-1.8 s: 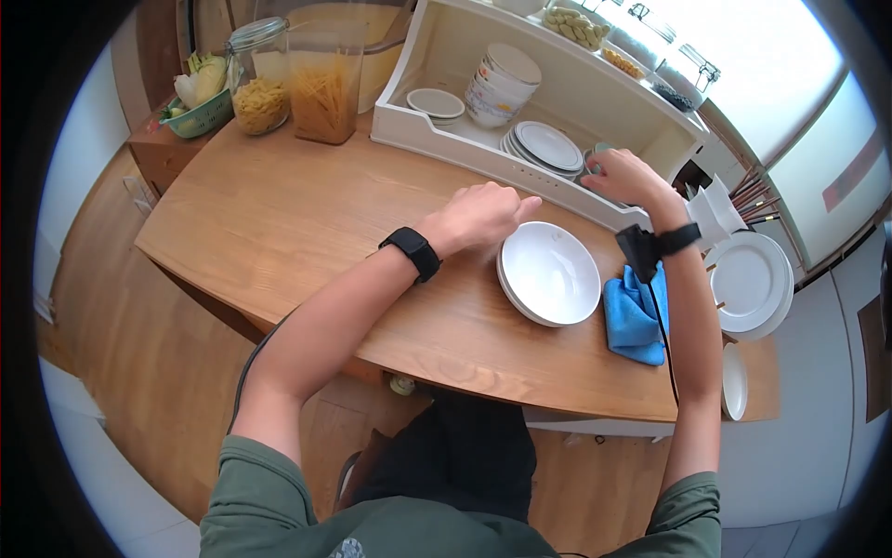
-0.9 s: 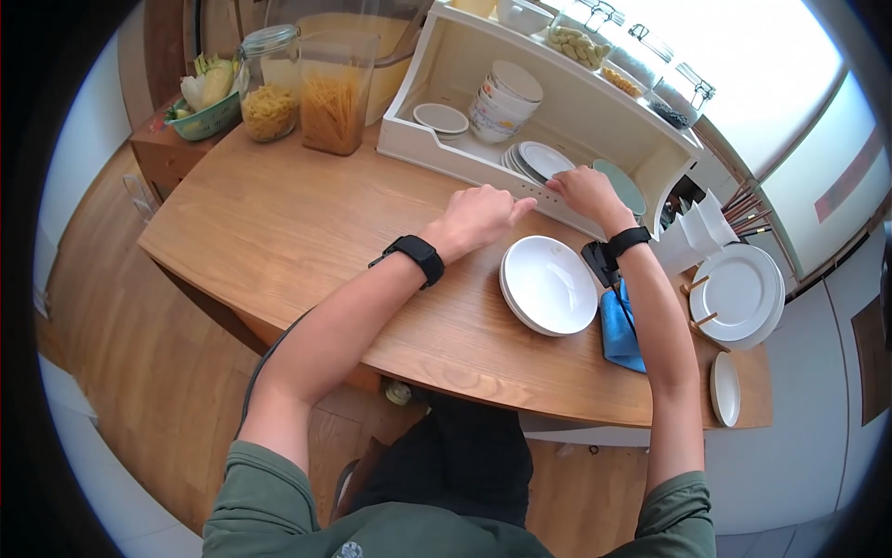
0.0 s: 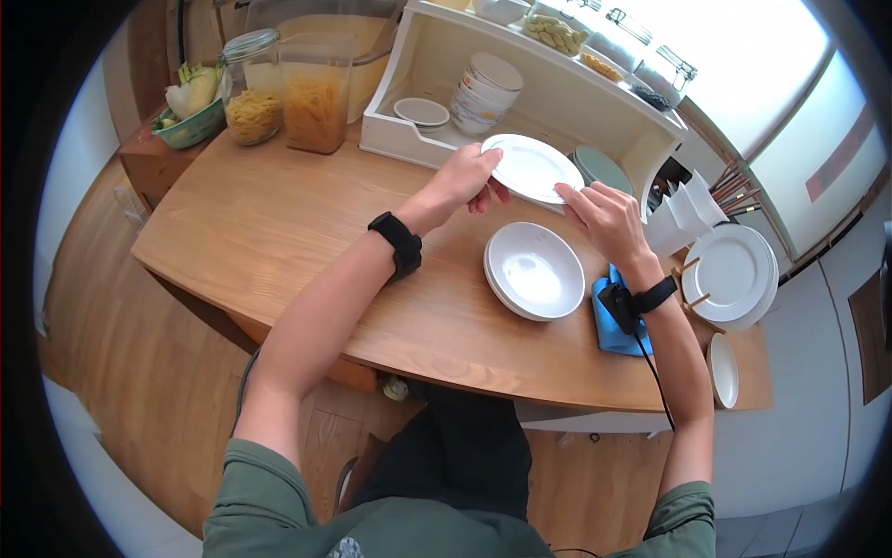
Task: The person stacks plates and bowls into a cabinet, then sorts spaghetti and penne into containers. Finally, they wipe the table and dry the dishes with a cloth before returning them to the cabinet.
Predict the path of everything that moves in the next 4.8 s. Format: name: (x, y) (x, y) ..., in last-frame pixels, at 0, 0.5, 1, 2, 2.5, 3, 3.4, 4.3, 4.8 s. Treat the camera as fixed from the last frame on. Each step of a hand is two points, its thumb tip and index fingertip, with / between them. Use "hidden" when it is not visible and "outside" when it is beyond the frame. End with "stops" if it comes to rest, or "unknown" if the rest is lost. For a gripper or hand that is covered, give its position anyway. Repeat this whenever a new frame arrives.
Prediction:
small white plate with thin rim line: (532, 167) (525, 172) (531, 178) (535, 184) (553, 184) (546, 158) (552, 163) (538, 168) (546, 242)
blue cloth: (615, 319) (615, 319) (675, 266) (579, 167) (617, 165) (618, 165) (677, 239) (628, 234) (684, 260)
left hand: (502, 145)/(507, 166) (502, 151)/(503, 158) (509, 157)/(509, 163) (519, 156)/(521, 161) (528, 164)/(526, 164) (514, 142)/(515, 145) (515, 142)/(519, 145) (510, 148)/(514, 151) (533, 210)/(527, 214)
right hand: (567, 202)/(561, 191) (618, 301)/(632, 265) (692, 234)/(697, 213) (554, 208)/(527, 168) (585, 181)/(568, 142) (597, 198)/(567, 165) (676, 200)/(658, 163) (628, 220)/(599, 198) (686, 216)/(663, 185)

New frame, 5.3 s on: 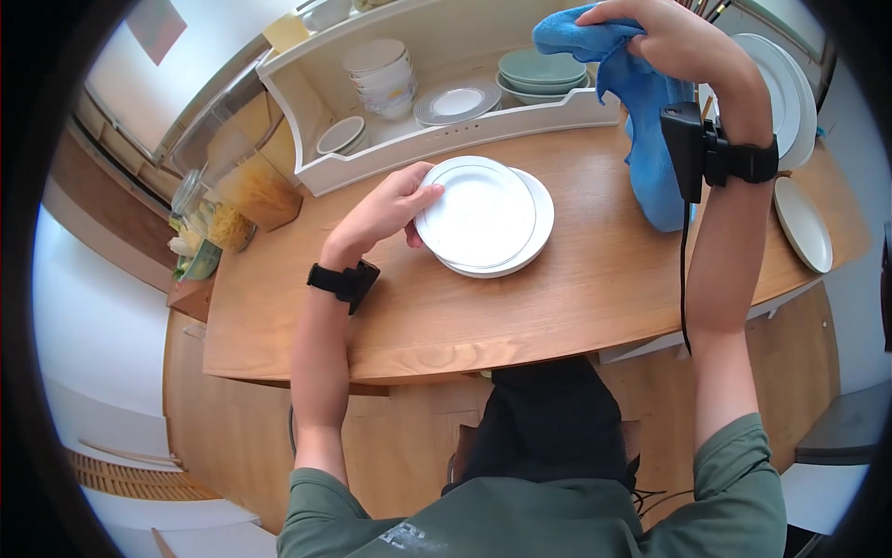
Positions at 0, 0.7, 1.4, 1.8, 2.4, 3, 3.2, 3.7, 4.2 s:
small white plate with thin rim line: (475, 212) (488, 219) (488, 227) stops
plate with silver striped rim: (457, 102) (457, 102) (457, 102) (453, 99) (428, 88) (420, 129) (423, 138) (476, 178) (483, 205)
blue cloth: (644, 112) (662, 105) (657, 94) (643, 96) (544, 101) (481, 120) (429, 127) (562, 134) (579, 132)
left hand: (446, 185)/(448, 189) (441, 187)/(436, 189) (428, 104)/(408, 126) (437, 107)/(410, 132) (389, 76)/(382, 78) (366, 119)/(371, 112) (367, 120)/(374, 114) (419, 136)/(433, 137) (439, 162)/(442, 170)
right hand: (660, 52)/(597, 24) (688, 54)/(620, 20) (665, 44)/(618, 23) (644, 42)/(598, 17) (525, 68)/(478, 54) (500, 112)/(459, 113) (478, 136)/(437, 145) (556, 77)/(517, 77) (577, 72)/(535, 68)

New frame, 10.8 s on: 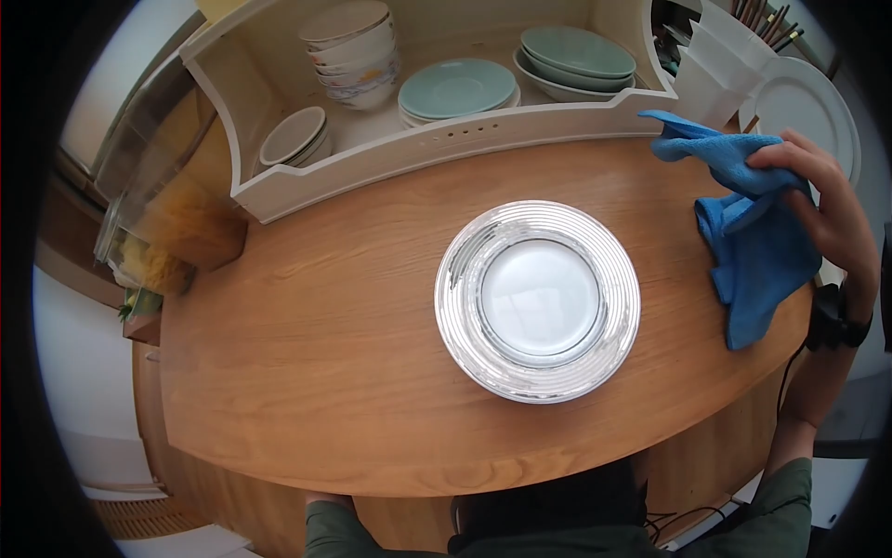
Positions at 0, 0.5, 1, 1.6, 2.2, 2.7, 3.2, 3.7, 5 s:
plate with silver striped rim: (538, 300) (538, 300) (538, 300) (538, 300) (529, 288) (497, 282) (438, 208) (335, 165) (398, 183)
blue cloth: (750, 230) (754, 219) (751, 218) (573, 230) (571, 204) (500, 251) (478, 65) (377, 133) (701, 204)
right hand: (797, 195)/(764, 166) (797, 181)/(764, 148) (765, 149)/(722, 129) (620, 242)/(562, 226) (627, 236)/(584, 204) (541, 339)/(496, 346) (550, 106)/(496, 63) (546, 219)/(442, 231) (724, 117)/(668, 96)

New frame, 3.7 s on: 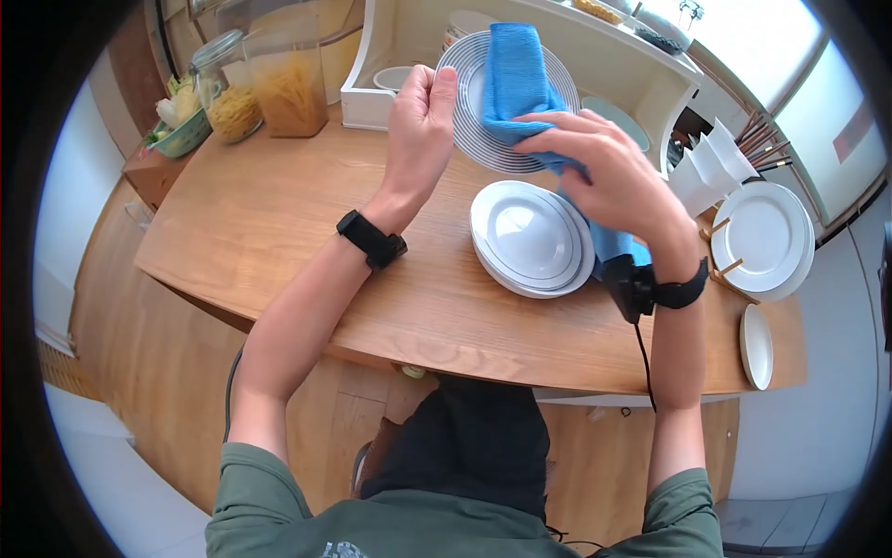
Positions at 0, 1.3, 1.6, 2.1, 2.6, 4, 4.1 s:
plate with silver striped rim: (506, 100) (511, 127) (479, 116) (339, 138) (311, 162) (324, 174) (324, 174)
blue cloth: (527, 100) (649, 224) (657, 230) (673, 243) (701, 262) (664, 237) (664, 233)
left hand: (451, 68)/(449, 103) (463, 82)/(453, 114) (430, 73)/(438, 94) (304, 103)/(307, 119) (278, 141)/(280, 156) (518, 202)/(485, 194) (521, 191)/(491, 186)
right hand: (569, 165)/(530, 148) (677, 178)/(649, 159) (683, 175)/(659, 153) (696, 176)/(680, 151) (739, 212)/(712, 175) (673, 184)/(651, 160) (666, 184)/(643, 160)

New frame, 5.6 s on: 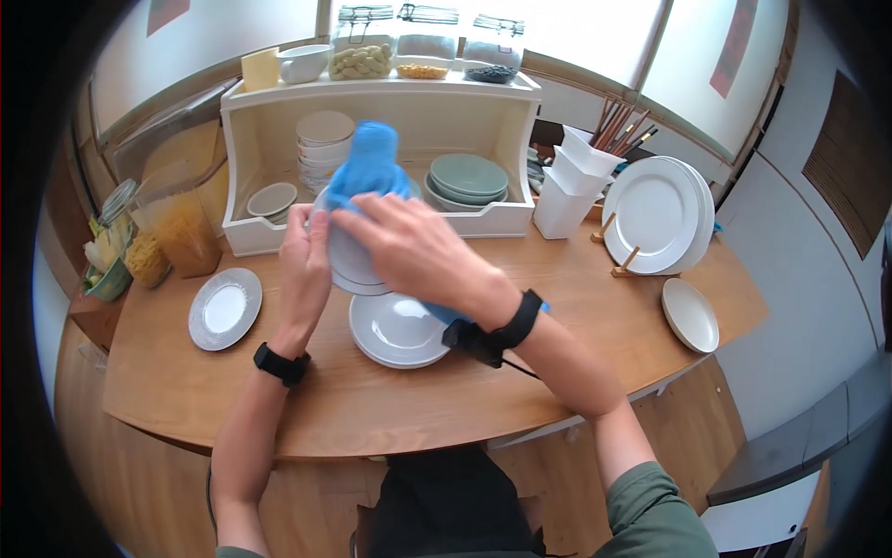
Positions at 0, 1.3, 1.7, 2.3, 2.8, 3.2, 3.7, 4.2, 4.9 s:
small white plate with thin rim line: (357, 251) (363, 235) (369, 219) (369, 238) (363, 226) (362, 232) (368, 237) (354, 220) (348, 221)
blue cloth: (372, 174) (374, 154) (352, 201) (332, 193) (441, 145) (342, 187) (364, 171) (406, 181) (369, 212)
left hand: (320, 209)/(327, 221) (311, 209)/(321, 216) (305, 213)/(315, 210) (310, 215)/(320, 210) (308, 212)/(319, 219) (305, 211)/(313, 217) (314, 211)/(321, 220) (301, 204)/(308, 211) (298, 204)/(306, 215)
right hand: (379, 242)/(346, 217) (411, 204)/(387, 193) (372, 267)/(336, 257) (393, 229)/(352, 224) (474, 175)/(437, 159) (383, 259)/(342, 246) (413, 223)/(368, 202) (455, 220)/(421, 216) (437, 250)/(413, 257)

